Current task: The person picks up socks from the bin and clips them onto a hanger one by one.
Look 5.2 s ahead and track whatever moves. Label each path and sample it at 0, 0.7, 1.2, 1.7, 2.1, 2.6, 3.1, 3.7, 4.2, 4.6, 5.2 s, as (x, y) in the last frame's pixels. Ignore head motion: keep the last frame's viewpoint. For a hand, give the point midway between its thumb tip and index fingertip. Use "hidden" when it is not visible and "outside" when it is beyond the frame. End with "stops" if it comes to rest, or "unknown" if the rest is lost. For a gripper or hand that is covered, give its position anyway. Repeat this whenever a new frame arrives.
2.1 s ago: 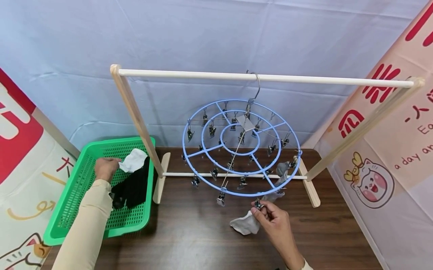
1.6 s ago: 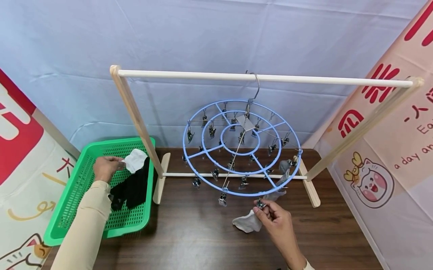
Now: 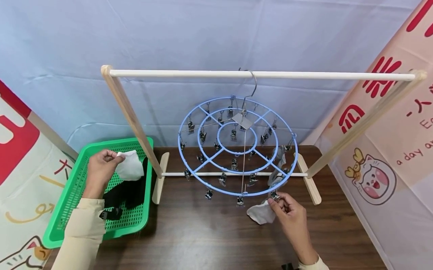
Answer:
white sock: (130, 167) (130, 170) (129, 174) (129, 177) (132, 180) (138, 188) (142, 195) (156, 207) (176, 216) (191, 221) (203, 227)
left hand: (127, 157) (126, 157) (127, 158) (129, 163) (132, 166) (140, 174) (143, 179) (158, 190) (181, 200) (195, 206) (211, 211)
right hand: (275, 199) (281, 191) (284, 187) (286, 189) (271, 200) (260, 203) (260, 204) (265, 204) (268, 207) stops

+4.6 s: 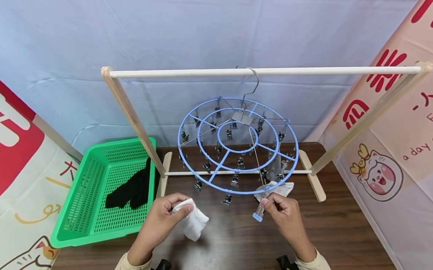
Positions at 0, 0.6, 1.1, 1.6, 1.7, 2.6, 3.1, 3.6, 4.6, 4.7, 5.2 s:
white sock: (194, 221) (206, 226) (221, 230) (235, 226) (236, 225) (243, 222) (245, 228) stops
left hand: (198, 205) (214, 210) (231, 214) (246, 211) (247, 210) (253, 209) (254, 213) stops

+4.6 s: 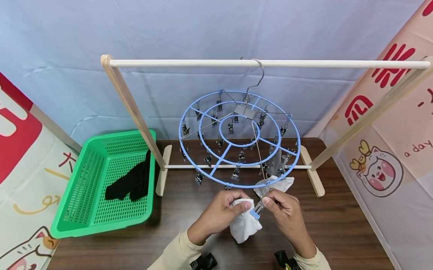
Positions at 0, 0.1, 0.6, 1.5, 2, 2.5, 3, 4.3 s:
white sock: (244, 224) (244, 224) (245, 223) (250, 226) (250, 215) (271, 193) stops
left hand: (257, 206) (256, 206) (257, 206) (259, 211) (252, 213) (238, 212) (214, 201) (149, 167)
right hand: (269, 203) (269, 202) (270, 204) (264, 199) (263, 195) (265, 195) (268, 193) (274, 200)

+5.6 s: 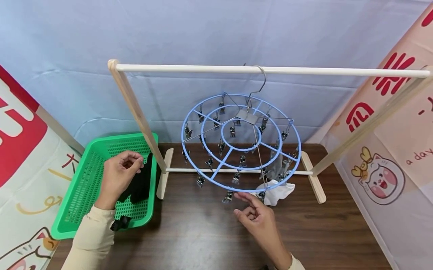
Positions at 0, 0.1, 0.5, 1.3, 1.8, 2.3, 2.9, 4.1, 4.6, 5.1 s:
black sock: (141, 185) (141, 185) (141, 185) (141, 185) (140, 186) (139, 185) (140, 183) (136, 174) (137, 175) (132, 183)
left hand: (149, 159) (149, 160) (151, 160) (151, 176) (147, 183) (144, 192) (141, 192) (143, 169) stops
right hand: (241, 202) (239, 202) (235, 203) (231, 202) (229, 205) (232, 206) (237, 206) (240, 208) (242, 209) (245, 208)

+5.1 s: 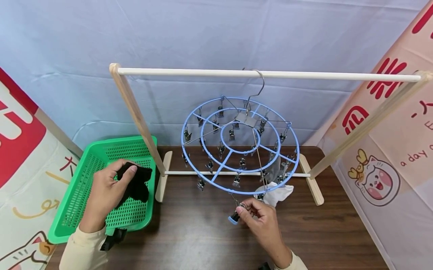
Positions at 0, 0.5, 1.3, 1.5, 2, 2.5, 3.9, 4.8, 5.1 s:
black sock: (137, 184) (147, 196) (168, 213) (175, 215) (185, 218) (190, 218) (207, 220) (217, 223) (218, 223)
left hand: (143, 169) (156, 181) (180, 197) (186, 199) (197, 206) (202, 207) (219, 211) (229, 213) (231, 213)

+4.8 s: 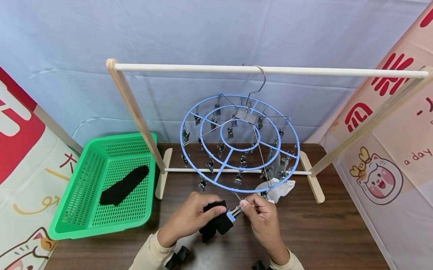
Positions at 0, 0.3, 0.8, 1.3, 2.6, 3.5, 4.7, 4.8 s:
black sock: (216, 221) (217, 221) (218, 222) (219, 222) (231, 216) (240, 218) (245, 214) (246, 214)
left hand: (229, 212) (230, 211) (236, 210) (236, 212) (202, 192) (148, 167) (129, 169) (129, 172)
right hand: (248, 205) (248, 205) (247, 205) (247, 206) (245, 205) (251, 205) (259, 202) (260, 201)

